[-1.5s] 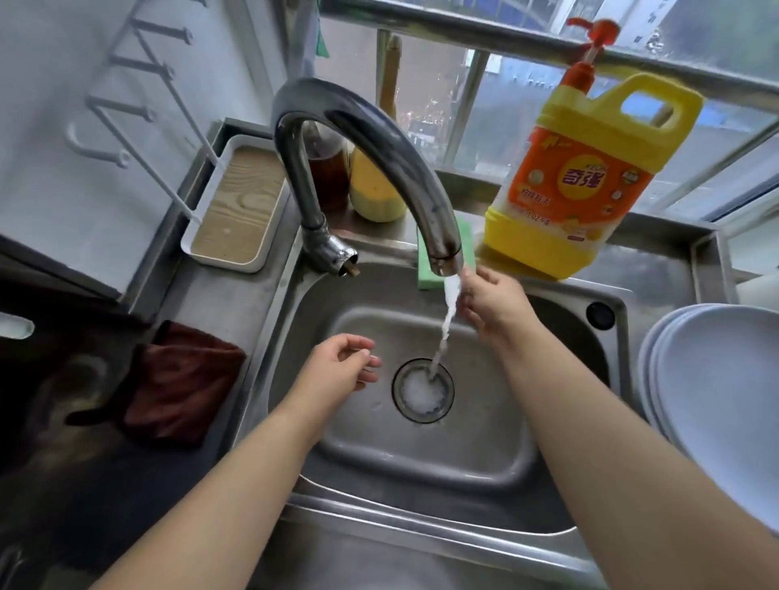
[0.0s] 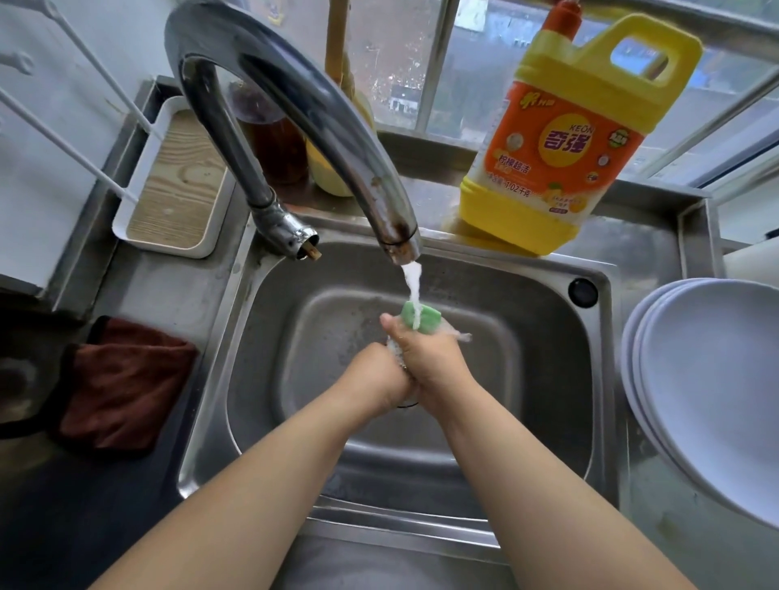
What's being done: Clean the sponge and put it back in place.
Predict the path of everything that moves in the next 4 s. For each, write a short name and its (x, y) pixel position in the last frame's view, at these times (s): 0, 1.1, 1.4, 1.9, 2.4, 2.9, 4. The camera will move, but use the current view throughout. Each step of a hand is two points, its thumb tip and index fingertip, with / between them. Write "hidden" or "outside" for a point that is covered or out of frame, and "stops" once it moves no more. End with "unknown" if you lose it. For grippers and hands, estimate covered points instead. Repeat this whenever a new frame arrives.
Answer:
green sponge: (420, 319) (403, 342) (402, 341) (409, 330) (427, 310) (407, 323) (412, 335)
left hand: (416, 363)/(418, 358) (400, 349)/(405, 357) (402, 357)/(406, 363) (434, 356)/(414, 345) (427, 339)/(414, 315) (411, 338)/(418, 341) (413, 303)/(424, 352)
right hand: (381, 317)/(391, 309) (380, 301)/(391, 320) (409, 289)/(400, 317) (421, 262)/(394, 304) (391, 295)/(394, 303) (386, 299)/(384, 308) (440, 271)/(412, 294)

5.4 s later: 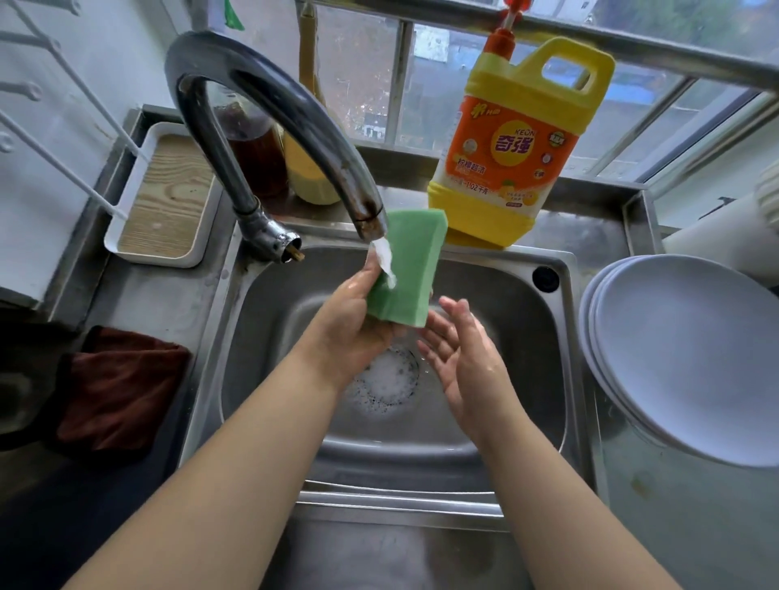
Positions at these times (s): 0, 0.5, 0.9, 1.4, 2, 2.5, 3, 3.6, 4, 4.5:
green sponge: (408, 265) (363, 317) (364, 310) (381, 313) (391, 314) (362, 327) (372, 323) (397, 347) (408, 366) (405, 357)
left hand: (379, 251)/(418, 260) (389, 306)/(369, 321) (361, 309)/(346, 311) (395, 322)/(382, 318) (380, 327)/(385, 310) (348, 326)/(345, 327) (393, 346)/(371, 320) (325, 304)/(326, 324) (288, 219)/(315, 256) (322, 238)/(331, 273)
right hand: (454, 301)/(432, 299) (376, 248)/(366, 270) (386, 251)/(371, 276) (389, 252)/(380, 267) (409, 257)/(391, 282) (344, 251)/(345, 282) (381, 280)/(371, 289) (387, 324)/(387, 324) (396, 348)/(398, 342) (435, 310)/(397, 319)

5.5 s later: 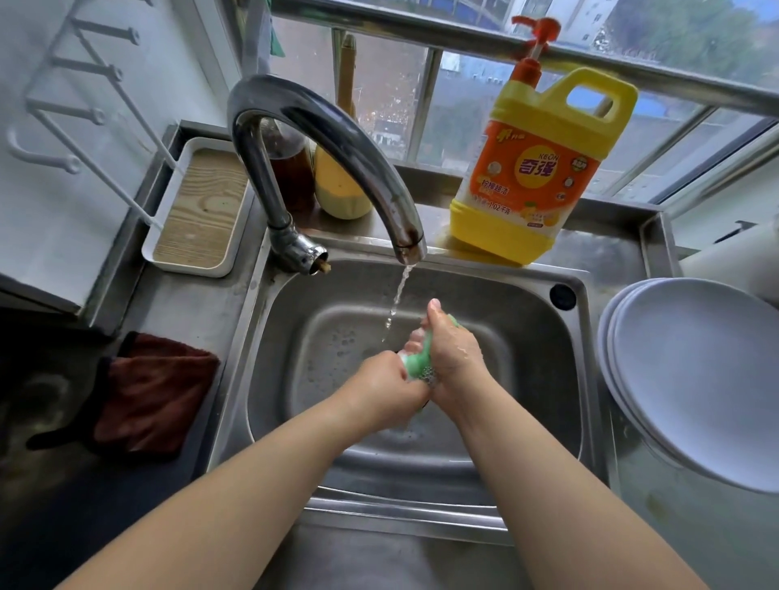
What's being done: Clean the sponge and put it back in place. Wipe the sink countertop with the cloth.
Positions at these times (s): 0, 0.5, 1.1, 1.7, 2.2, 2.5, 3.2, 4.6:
green sponge: (420, 358) (421, 352) (391, 351) (199, 260) (185, 231) stops
yellow dish soap jug with pump: (534, 169) (534, 169) (534, 169) (534, 169) (534, 169) (534, 169) (529, 172) (455, 154)
left hand: (426, 379)/(413, 396) (412, 356)/(415, 356) (372, 357)/(374, 361) (190, 282)/(184, 277) (172, 235)/(181, 259) (241, 298)/(241, 299) (403, 285)/(399, 292) (410, 258)/(410, 262)
right hand: (428, 301)/(426, 324) (418, 311)/(418, 296) (408, 349)/(409, 338) (322, 354)/(314, 349) (342, 362)/(328, 362) (360, 350)/(350, 346) (599, 112)/(628, 65) (512, 99)/(509, 68)

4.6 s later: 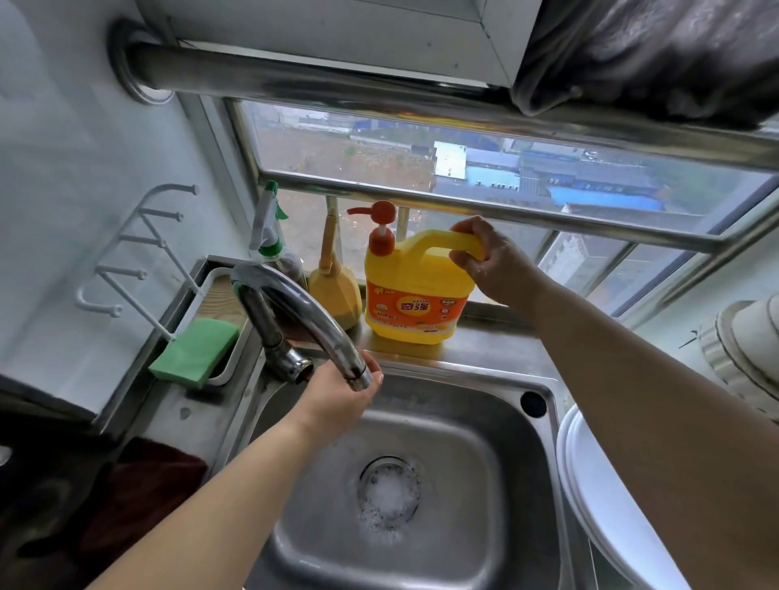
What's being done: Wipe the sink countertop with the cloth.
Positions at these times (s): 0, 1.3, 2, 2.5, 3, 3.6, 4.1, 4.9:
dark red-brown cloth: (140, 501) (140, 501) (140, 501) (140, 501) (140, 501) (127, 499) (178, 559) (333, 554)
left hand: (377, 374)/(377, 377) (365, 436)/(365, 441) (413, 487)/(408, 454) (323, 468)/(320, 468) (211, 490)/(223, 475) (153, 524)/(138, 494) (165, 526)/(193, 509) (340, 519)/(347, 543)
right hand: (453, 251)/(450, 229) (414, 428)/(415, 413) unknown

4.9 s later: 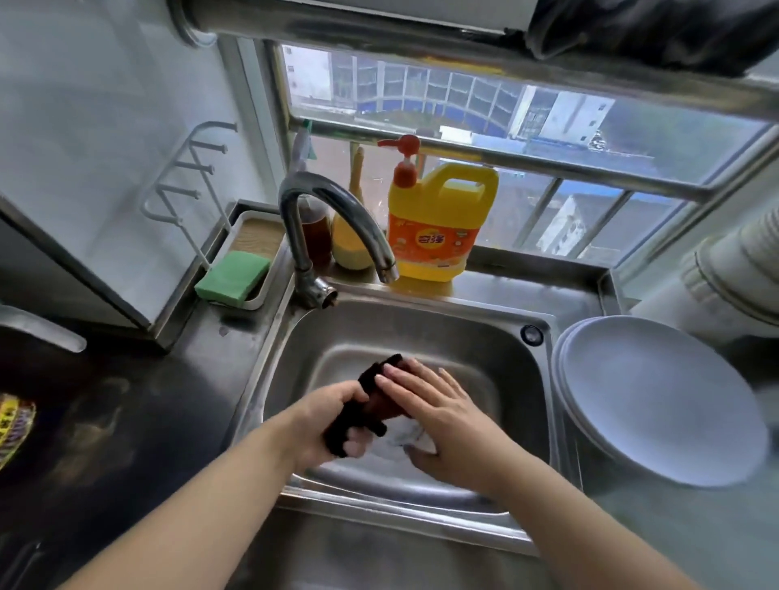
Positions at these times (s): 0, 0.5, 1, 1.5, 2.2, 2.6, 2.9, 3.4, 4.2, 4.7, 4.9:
dark red-brown cloth: (369, 404) (401, 402) (380, 371) (401, 386) (390, 383) (390, 394) (398, 403) (405, 388) (399, 374) (408, 377) (414, 368)
left hand: (368, 398)/(376, 412) (398, 426)/(384, 412) (383, 408)/(385, 390) (388, 387)/(392, 362) (384, 390)/(384, 399) (390, 412)/(386, 410) (389, 398)/(391, 384) (410, 400)/(400, 385) (390, 373)/(391, 378) (392, 366)/(400, 358) (396, 384)/(416, 353)
right hand: (402, 438)/(378, 374) (400, 414)/(401, 416) (380, 412)/(382, 340) (394, 401)/(396, 401) (403, 395)/(396, 334) (392, 401)/(396, 381) (386, 415)/(394, 414) (402, 404)/(397, 390) (408, 376)/(401, 369) (398, 410)/(414, 393) (409, 399)/(415, 382)

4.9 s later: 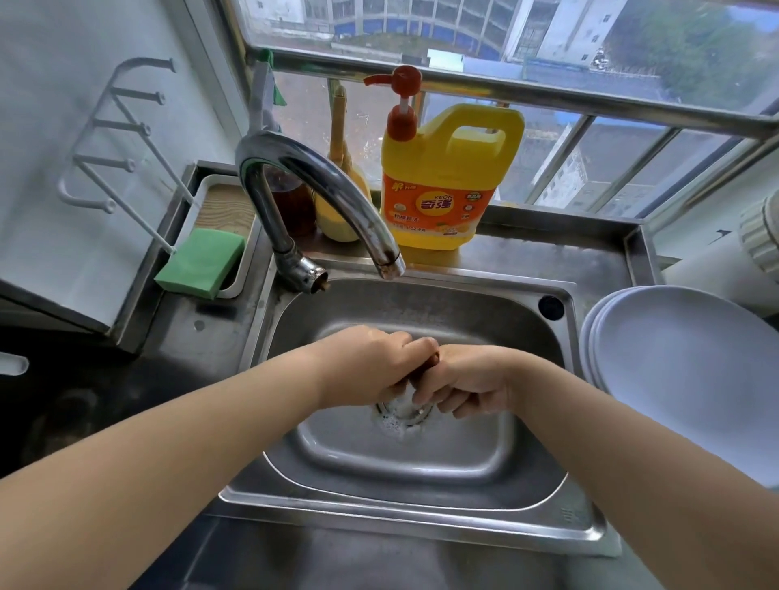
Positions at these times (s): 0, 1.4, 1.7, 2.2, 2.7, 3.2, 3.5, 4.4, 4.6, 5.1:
dark red-brown cloth: (424, 366) (419, 366) (416, 378) (402, 370) (401, 375) (406, 368) (404, 370) (396, 388) (384, 397) (256, 429)
left hand: (403, 383)/(425, 347) (380, 383)/(402, 353) (393, 367)/(402, 354) (396, 360)/(394, 359) (378, 382)/(388, 362) (396, 391)/(379, 349) (366, 364)/(368, 378) (342, 345)/(378, 358) (364, 402)/(365, 380) (227, 412)/(227, 398)
right hand: (420, 404)/(427, 389) (406, 395)/(395, 379) (408, 406)/(404, 393) (416, 373)/(417, 355) (415, 371)/(422, 348) (410, 347)/(431, 355) (407, 362)/(420, 339) (420, 357)/(407, 349) (390, 394)/(389, 359) (258, 435)/(270, 429)

